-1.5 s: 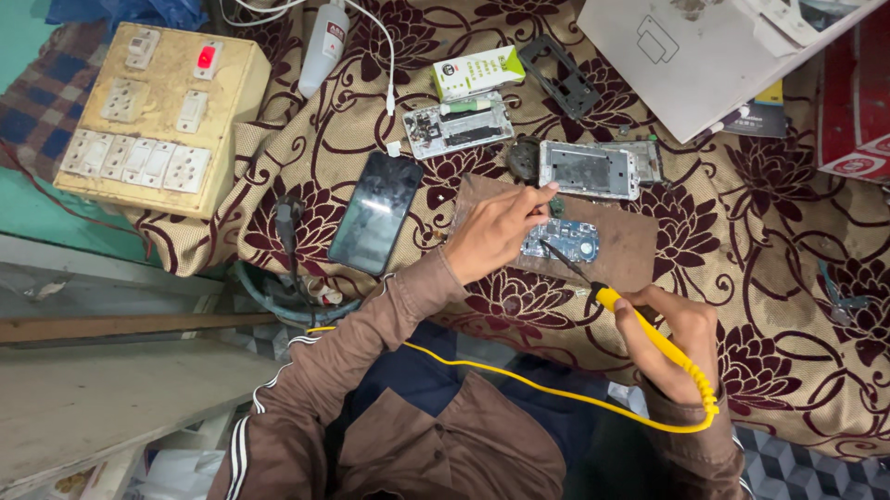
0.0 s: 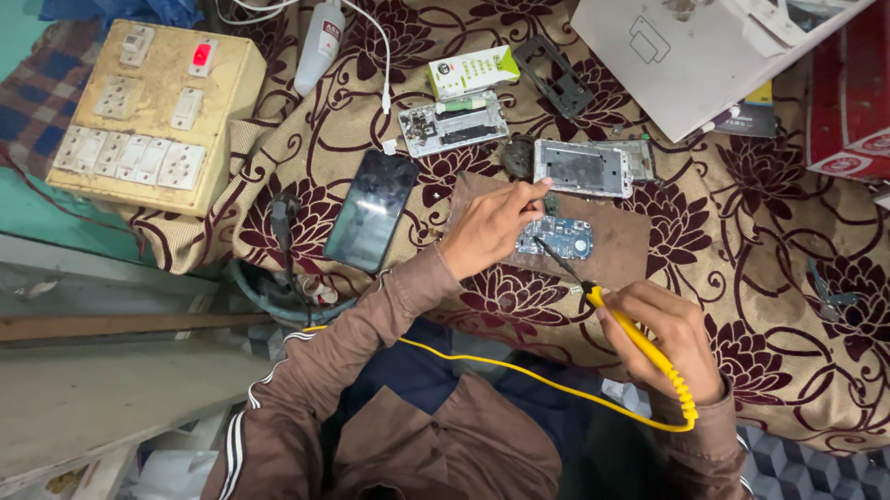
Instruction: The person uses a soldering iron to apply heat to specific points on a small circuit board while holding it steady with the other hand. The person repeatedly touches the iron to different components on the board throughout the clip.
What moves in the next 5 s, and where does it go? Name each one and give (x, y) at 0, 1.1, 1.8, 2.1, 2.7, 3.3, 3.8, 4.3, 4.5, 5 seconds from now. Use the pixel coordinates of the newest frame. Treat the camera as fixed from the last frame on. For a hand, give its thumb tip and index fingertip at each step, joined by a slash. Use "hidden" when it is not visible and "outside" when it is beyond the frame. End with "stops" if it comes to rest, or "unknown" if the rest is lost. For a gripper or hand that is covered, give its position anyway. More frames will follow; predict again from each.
right hand: (604, 317)/(605, 303) (592, 316)/(599, 309) (595, 310)/(596, 304) (601, 306)/(604, 300) (596, 298)/(598, 297) (596, 305)/(599, 301) (589, 306)/(593, 306) (610, 291)/(607, 308) stops

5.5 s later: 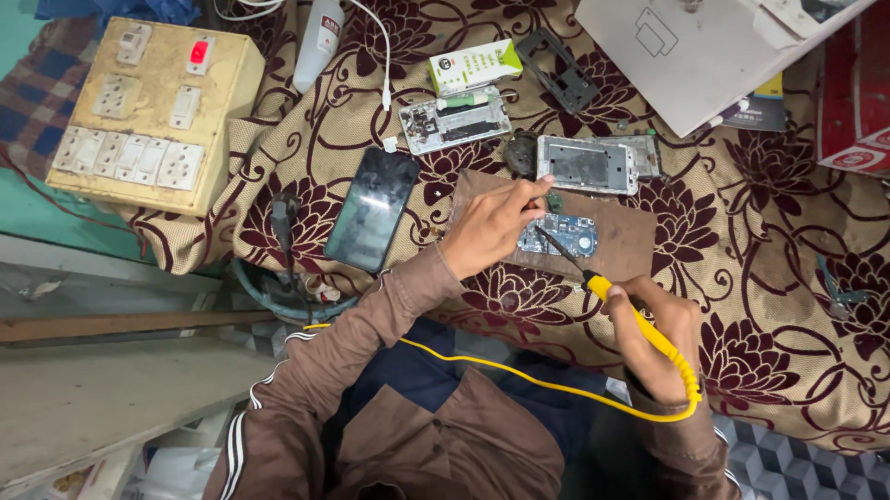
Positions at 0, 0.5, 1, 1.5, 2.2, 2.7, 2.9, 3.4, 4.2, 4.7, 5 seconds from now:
right hand: (615, 290)/(611, 301) (612, 295)/(608, 300) (604, 302)/(606, 297) (605, 300)/(606, 294) (604, 295)/(605, 295) (600, 300)/(604, 294) (601, 298)/(604, 297) (606, 295)/(608, 296) (603, 308)/(600, 293) (603, 296)/(603, 293) (604, 297)/(605, 292)

